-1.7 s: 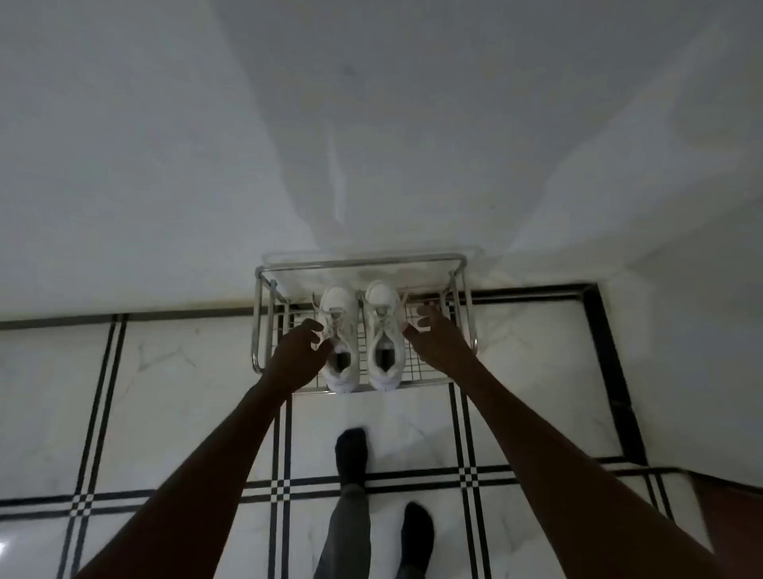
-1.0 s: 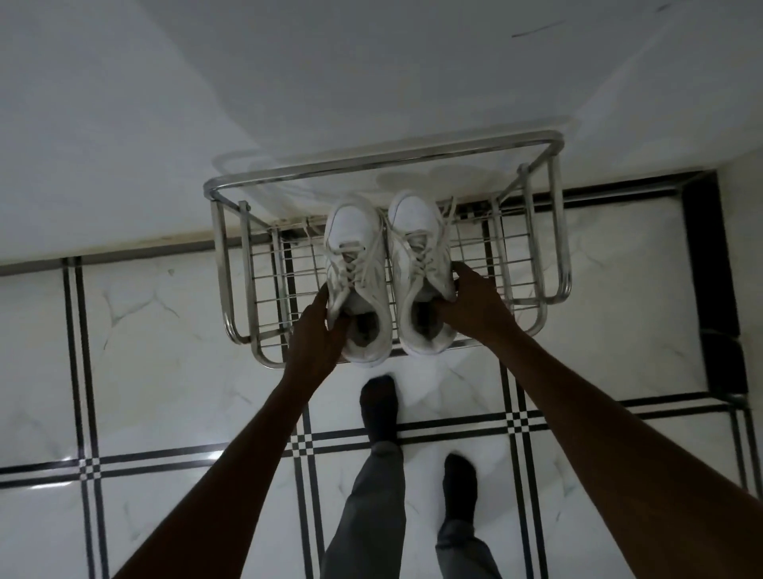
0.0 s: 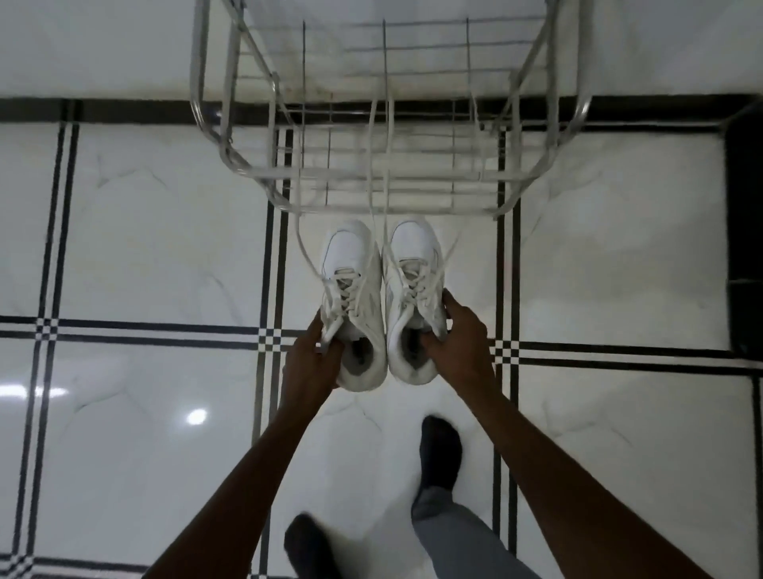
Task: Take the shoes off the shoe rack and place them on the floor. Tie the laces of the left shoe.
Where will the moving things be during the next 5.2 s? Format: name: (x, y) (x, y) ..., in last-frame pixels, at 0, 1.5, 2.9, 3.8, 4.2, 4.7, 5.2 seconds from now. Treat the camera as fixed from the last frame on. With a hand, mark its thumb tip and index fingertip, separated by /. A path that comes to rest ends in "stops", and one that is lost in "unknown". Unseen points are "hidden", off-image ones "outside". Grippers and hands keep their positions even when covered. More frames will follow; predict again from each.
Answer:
white sneaker (left foot): (353, 304) (353, 341) (348, 349) (340, 367) (344, 358) (345, 354) (351, 340)
white sneaker (right foot): (414, 300) (407, 344) stops
left hand: (336, 344)/(337, 318) (342, 330)/(339, 333) (330, 335)/(329, 339) (326, 324)/(338, 330) (324, 317)/(341, 322) (314, 318)/(312, 317) (290, 334)/(283, 333)
right hand: (428, 335)/(433, 301) (363, 325)/(364, 326) (359, 331)/(360, 336) (322, 344)/(329, 354) (343, 331)/(340, 328) (346, 324)/(349, 322) (375, 318)/(388, 319)

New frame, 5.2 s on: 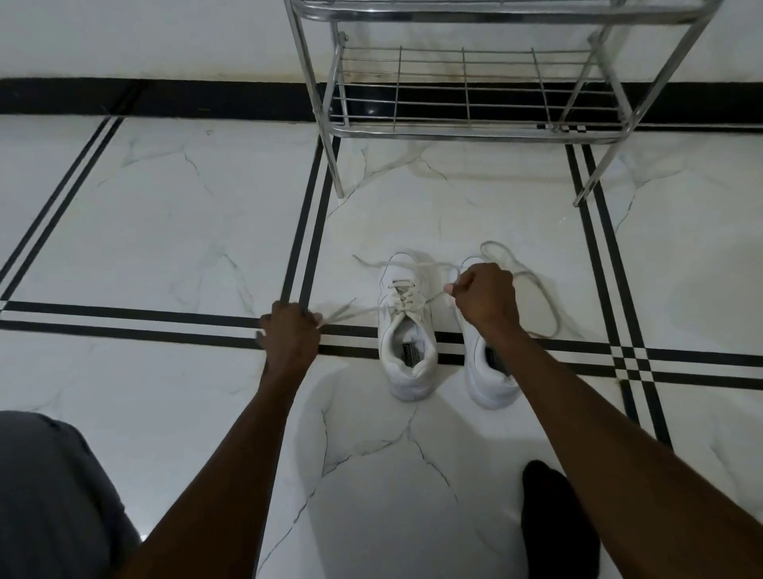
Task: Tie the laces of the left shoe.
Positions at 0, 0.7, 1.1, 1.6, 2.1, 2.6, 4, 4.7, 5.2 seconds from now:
left hand: (319, 314)/(307, 318) (380, 318)/(385, 317) (374, 311)/(381, 316) (367, 301)/(389, 306) (357, 310)/(360, 314) (357, 300)/(362, 298) (351, 296)/(365, 315) (353, 265)/(367, 279) (376, 280)/(387, 273)
right hand: (445, 288)/(463, 291) (431, 316)/(424, 312) (426, 301)/(423, 306) (439, 298)/(435, 306) (445, 294)/(445, 308) (436, 316)/(426, 302) (430, 307)/(440, 316) (410, 245)/(408, 270) (405, 283)/(400, 269)

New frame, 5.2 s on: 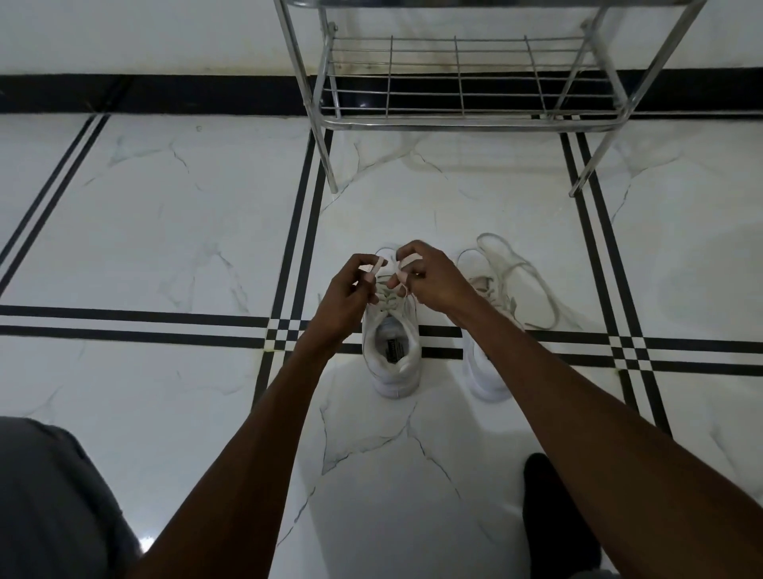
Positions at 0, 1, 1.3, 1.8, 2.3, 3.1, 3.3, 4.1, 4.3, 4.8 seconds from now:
left hand: (372, 274)/(383, 266) (372, 289)/(360, 260) (379, 281)/(367, 260) (382, 289)/(386, 274) (343, 304)/(345, 302) (339, 307)/(346, 304) (344, 309)/(349, 304) (351, 308)/(356, 302) (352, 307)/(355, 300) (337, 307)/(349, 303)
right hand: (401, 276)/(396, 262) (384, 281)/(381, 286) (393, 286)/(392, 282) (390, 277)/(395, 278) (431, 287)/(451, 293) (409, 296)/(420, 285) (386, 319)/(396, 300) (423, 306)/(411, 287) (420, 302)/(409, 284) (444, 304)/(427, 292)

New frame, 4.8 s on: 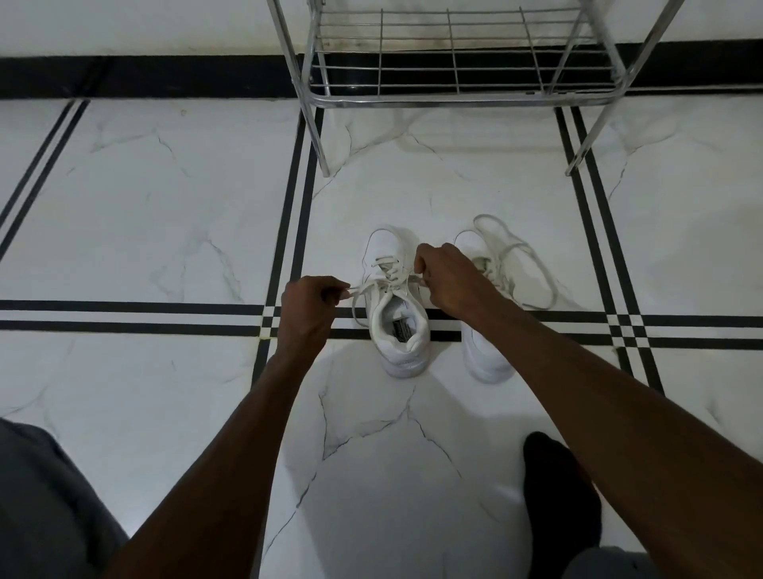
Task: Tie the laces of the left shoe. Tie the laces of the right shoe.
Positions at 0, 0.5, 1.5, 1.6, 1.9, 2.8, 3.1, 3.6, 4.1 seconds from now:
white sneaker (left foot): (395, 302) (395, 303) (388, 304) (389, 302) (389, 302) (349, 294) (369, 297) (397, 290) (397, 290)
white sneaker (right foot): (483, 307) (483, 307) (483, 307) (483, 307) (483, 307) (483, 307) (483, 307) (496, 305) (459, 301)
left hand: (333, 292)/(345, 287) (325, 301)/(333, 293) (329, 300)/(334, 298) (341, 290)/(340, 272) (358, 296)/(368, 293) (322, 272)/(344, 285) (371, 250)/(374, 253) (492, 317)/(468, 292) (454, 286)/(441, 279)
right hand: (442, 286)/(424, 275) (443, 273)/(435, 278) (442, 284)/(435, 289) (434, 279)/(419, 266) (420, 283)/(416, 288) (374, 292)/(369, 300) (409, 271)/(405, 274) (496, 310)/(517, 314) (461, 277)/(468, 282)

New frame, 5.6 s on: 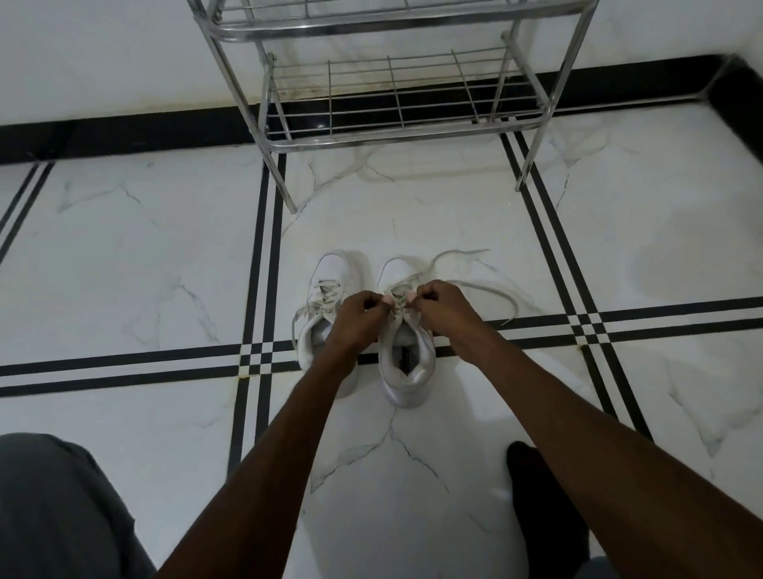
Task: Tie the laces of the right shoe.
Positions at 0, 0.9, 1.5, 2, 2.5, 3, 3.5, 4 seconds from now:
left hand: (389, 296)/(390, 309) (398, 273)/(400, 291) (352, 271)/(346, 268) (345, 288)/(341, 279) (373, 280)/(364, 292) (378, 287)/(360, 276) (376, 314)/(388, 312) (361, 326)/(369, 327)
right hand: (410, 297)/(411, 299) (412, 296)/(415, 290) (411, 278)/(416, 274) (405, 281)/(415, 274) (424, 279)/(436, 289) (444, 287)/(471, 292) (431, 301)/(433, 302) (445, 312)/(452, 313)

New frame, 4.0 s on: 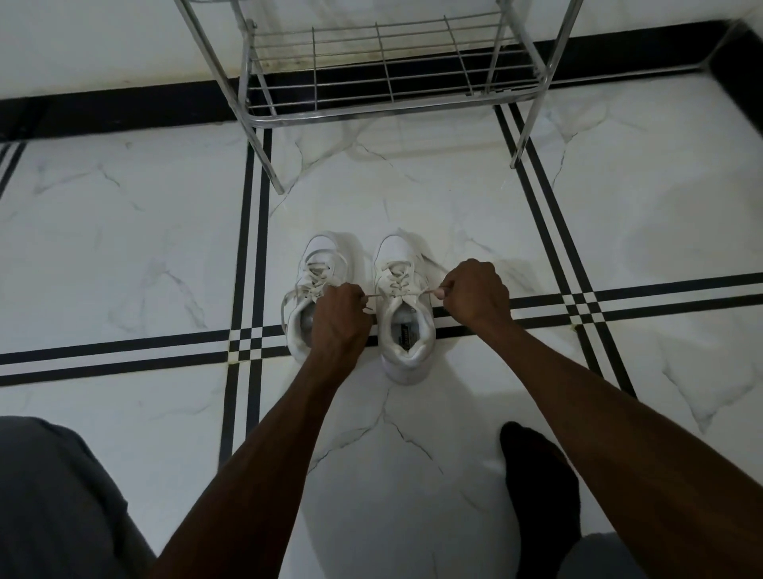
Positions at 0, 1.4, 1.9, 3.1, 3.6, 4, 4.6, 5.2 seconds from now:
left hand: (352, 311)/(360, 311) (366, 303)/(368, 293) (369, 306)/(374, 300) (385, 248)/(397, 245) (388, 264)/(401, 249) (400, 268)/(379, 210) (384, 264)/(386, 244) (383, 268)/(392, 264)
right hand: (438, 294)/(445, 296) (437, 301)/(433, 302) (440, 291)/(437, 295) (418, 262)/(402, 239) (403, 260)/(403, 254) (401, 243)/(405, 250) (412, 271)/(414, 268) (431, 262)/(444, 262)

